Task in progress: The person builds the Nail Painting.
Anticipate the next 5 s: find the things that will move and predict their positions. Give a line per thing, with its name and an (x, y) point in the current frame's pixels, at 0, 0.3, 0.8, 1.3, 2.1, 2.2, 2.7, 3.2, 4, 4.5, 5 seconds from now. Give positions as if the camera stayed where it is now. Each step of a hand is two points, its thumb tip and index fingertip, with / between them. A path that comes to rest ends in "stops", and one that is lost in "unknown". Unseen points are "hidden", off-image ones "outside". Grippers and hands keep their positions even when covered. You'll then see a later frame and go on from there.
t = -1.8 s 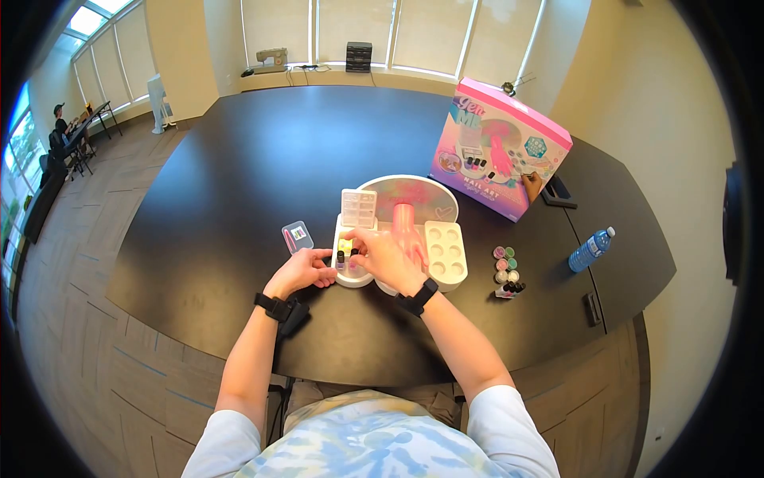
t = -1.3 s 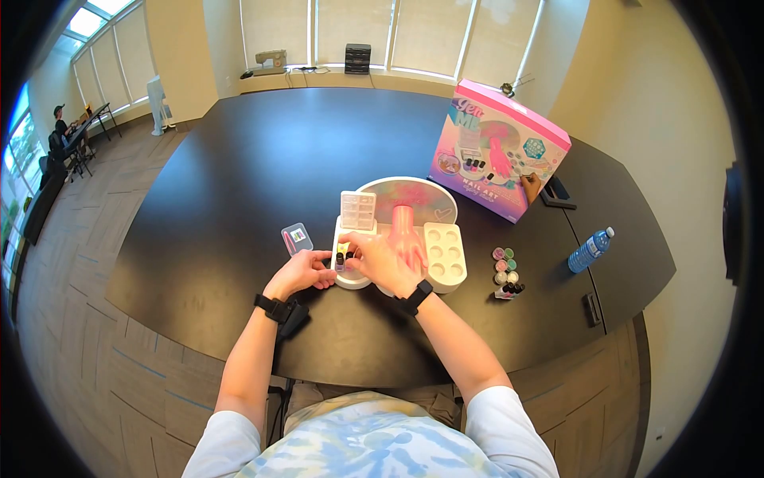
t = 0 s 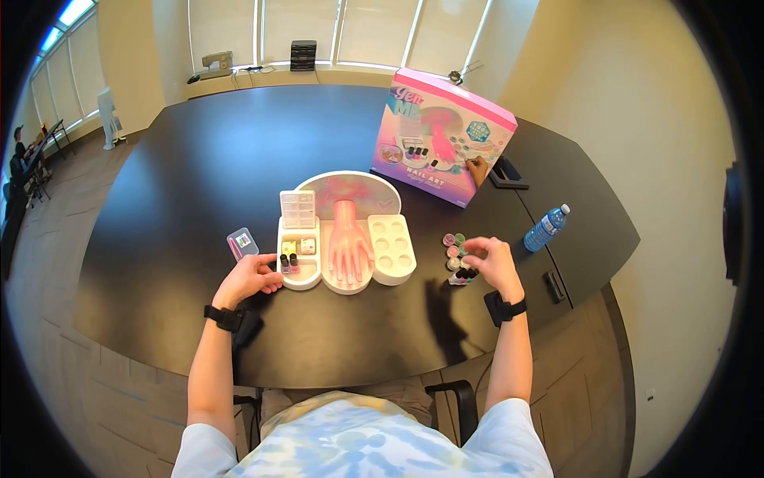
pale nail polish bottle: (457, 277) (457, 277) (456, 276) (442, 275) (318, 252) (308, 256) stops
pink nail polish bottle: (464, 278) (464, 278) (464, 278) (464, 278) (464, 278) (464, 278) (464, 278) (464, 278) (464, 278) (461, 276) (338, 288)
left hand: (281, 273)/(281, 255) (282, 273)/(281, 256) (282, 272)/(283, 255) (280, 274)/(278, 253) (289, 264)/(288, 247) (290, 265)/(288, 247) (295, 264)/(295, 246) (294, 268)/(294, 245) (280, 277)/(273, 256) (281, 273)/(274, 259) (282, 270)/(274, 259)
right hand: (465, 252)/(466, 239) (462, 277)/(462, 261) (459, 270)/(459, 258) (447, 271)/(446, 259) (323, 247)/(319, 236) (310, 253)/(304, 244) (305, 257)/(299, 244) (306, 257)/(301, 237) (474, 274)/(475, 258) (465, 270)/(466, 258) (342, 282)/(337, 270)

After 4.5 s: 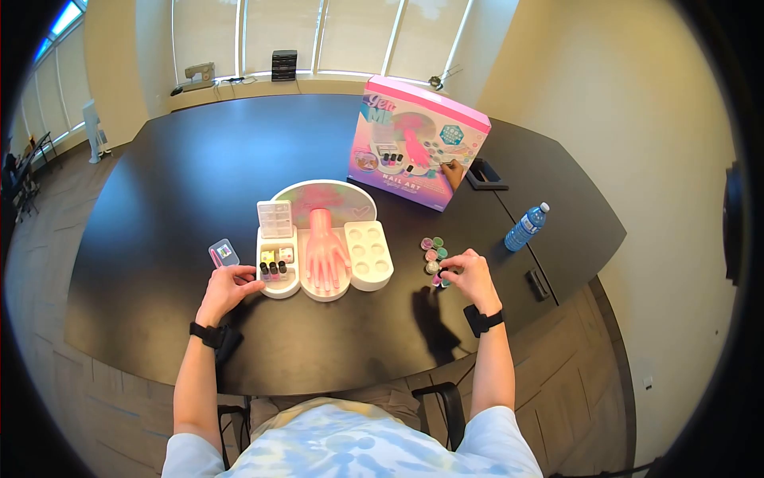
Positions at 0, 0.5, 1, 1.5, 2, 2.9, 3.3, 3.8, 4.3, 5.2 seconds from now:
pink nail polish bottle: (438, 280) (314, 295) (300, 295) stops
teal nail polish bottle: (445, 283) (445, 283) (445, 283) (445, 283) (445, 283) (409, 276) (354, 293) stops
right hand: (443, 273)/(443, 261) (317, 289)/(312, 278) (301, 296)/(295, 286) (330, 266)/(333, 249) (461, 271)/(462, 259) (413, 274)/(417, 263) (354, 292)/(355, 278) (353, 294)/(354, 281) (375, 274)/(377, 265) (425, 244)/(425, 233)

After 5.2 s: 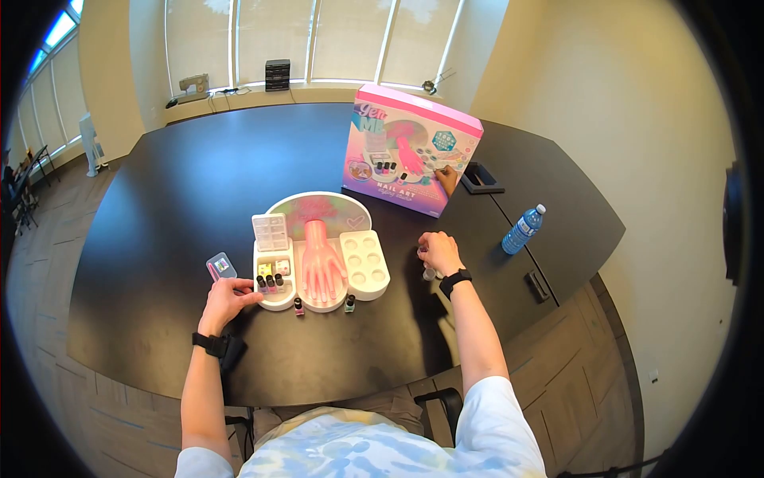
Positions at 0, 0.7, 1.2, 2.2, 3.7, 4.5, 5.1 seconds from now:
purple glitter pot: (421, 249) (356, 240) stops
green glitter pot: (433, 249) (433, 249) (433, 249) (433, 249) (424, 234) (371, 237) (370, 240)
right hand: (421, 251)/(421, 240) (354, 243)/(354, 233) (353, 242)/(349, 233) (354, 241)/(349, 236) (419, 237)/(424, 228) (369, 241)/(370, 227) (371, 243)/(368, 229)

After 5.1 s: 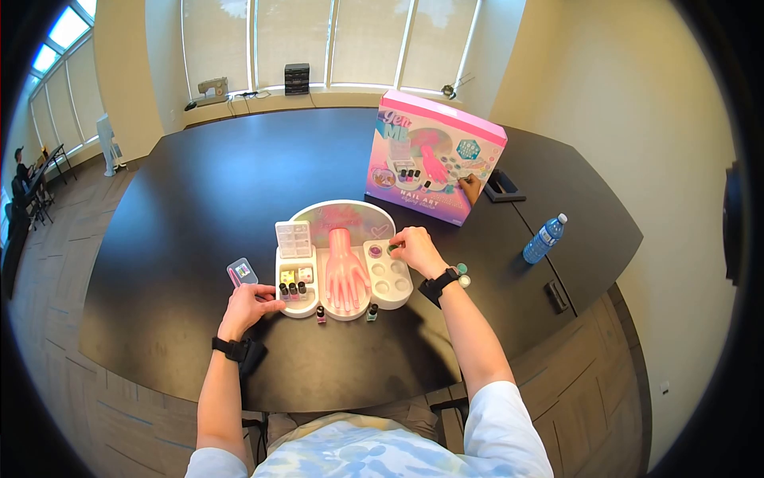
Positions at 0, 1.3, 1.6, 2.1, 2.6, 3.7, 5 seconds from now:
pink glitter pot: (451, 271) (451, 271) (453, 270) (444, 274) (388, 260) (379, 266) (378, 267)
right hand: (394, 252)/(392, 238) (452, 274)/(452, 261) (450, 271)/(452, 261) (444, 274)/(445, 261) (387, 262)/(387, 254) (380, 268)/(377, 264) (458, 269)/(465, 261)

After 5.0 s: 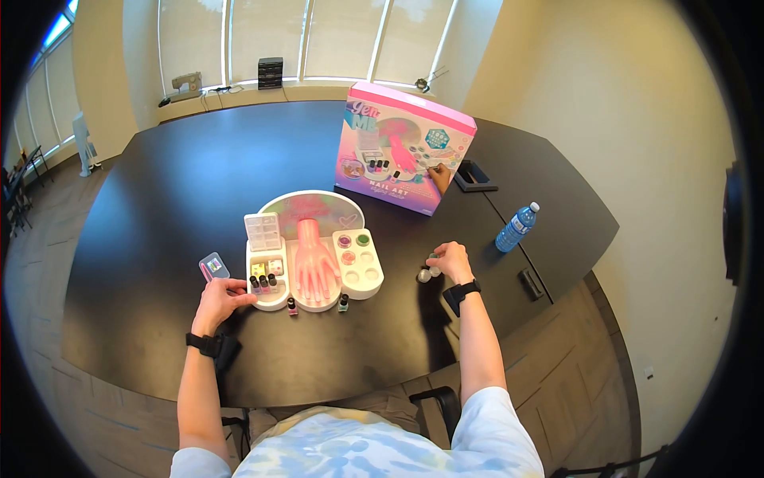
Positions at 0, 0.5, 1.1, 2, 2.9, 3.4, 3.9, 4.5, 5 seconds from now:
teal glitter pot: (431, 259) (395, 250) (367, 254) stops
silver glitter pot: (424, 276) (424, 276) hidden hidden (420, 268) (355, 273) stops
right hand: (429, 258)/(436, 251) (394, 252)/(395, 238) (367, 261)/(366, 243) (378, 251)/(377, 232) (415, 275)/(415, 260) (355, 276)/(353, 261) (354, 280)/(350, 264) (356, 282)/(350, 264) (431, 257)/(436, 244)

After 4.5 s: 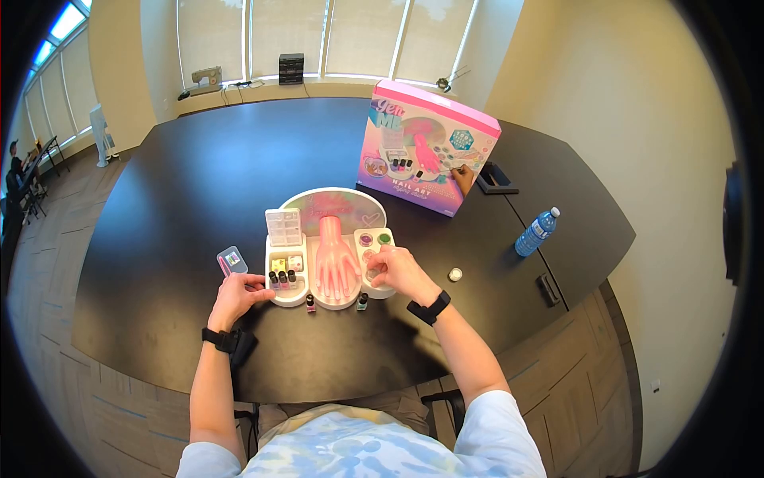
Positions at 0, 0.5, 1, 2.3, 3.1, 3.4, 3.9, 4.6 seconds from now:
white glitter pot: (455, 274) (455, 274) (450, 267) (392, 271) stops
right hand: (376, 281)/(371, 263) (451, 259)/(457, 246) (446, 270)/(450, 257) (394, 276)/(390, 260) stops

